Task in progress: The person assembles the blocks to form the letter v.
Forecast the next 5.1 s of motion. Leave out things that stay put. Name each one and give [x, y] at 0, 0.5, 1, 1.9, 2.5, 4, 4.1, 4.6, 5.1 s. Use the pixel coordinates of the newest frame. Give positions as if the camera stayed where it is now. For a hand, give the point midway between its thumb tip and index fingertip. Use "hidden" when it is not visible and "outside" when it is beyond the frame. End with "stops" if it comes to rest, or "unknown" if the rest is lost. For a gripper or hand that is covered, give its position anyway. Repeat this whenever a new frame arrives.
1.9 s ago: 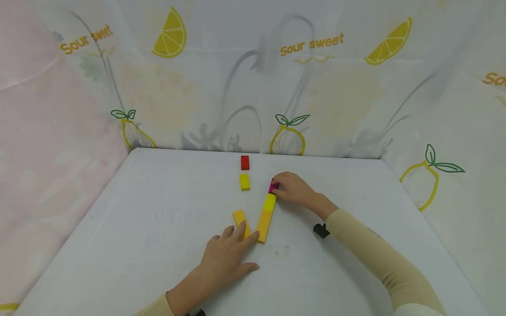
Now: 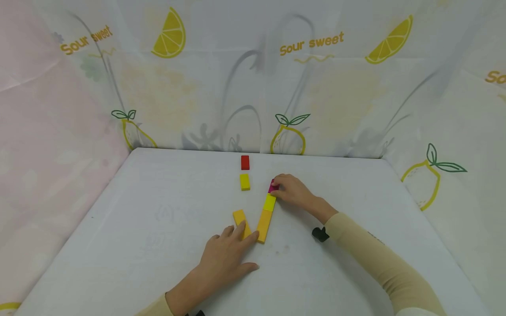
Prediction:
left hand: [254, 253] [254, 252] [251, 248] [241, 218] [239, 205] [240, 183] stops

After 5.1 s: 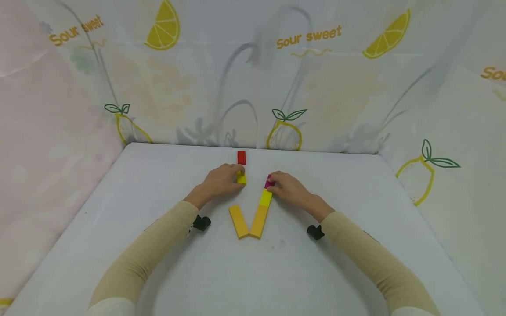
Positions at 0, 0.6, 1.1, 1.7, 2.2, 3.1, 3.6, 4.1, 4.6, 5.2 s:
small yellow block: [241, 177] [239, 177] [236, 178] [233, 183] [231, 188] [231, 195] stops
left hand: [239, 181] [236, 181] [233, 181] [230, 187] [228, 192] [228, 199] stops

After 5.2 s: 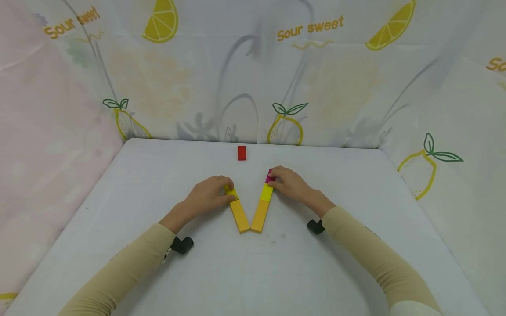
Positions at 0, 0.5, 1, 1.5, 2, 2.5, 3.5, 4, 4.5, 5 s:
left hand: [229, 195] [229, 195] [229, 196] [229, 196] [229, 196] [229, 193] [228, 173] [228, 164] [233, 157] [235, 155]

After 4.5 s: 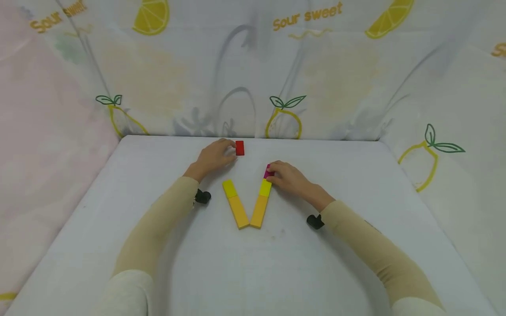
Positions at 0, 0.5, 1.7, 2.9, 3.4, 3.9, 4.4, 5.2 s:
red block: [240, 147] [240, 147] [241, 148] [232, 156] [222, 162] [219, 165] [220, 169] [222, 172]
left hand: [230, 153] [233, 151] [235, 152] [228, 159] [218, 165] [216, 168] [216, 172] [217, 176]

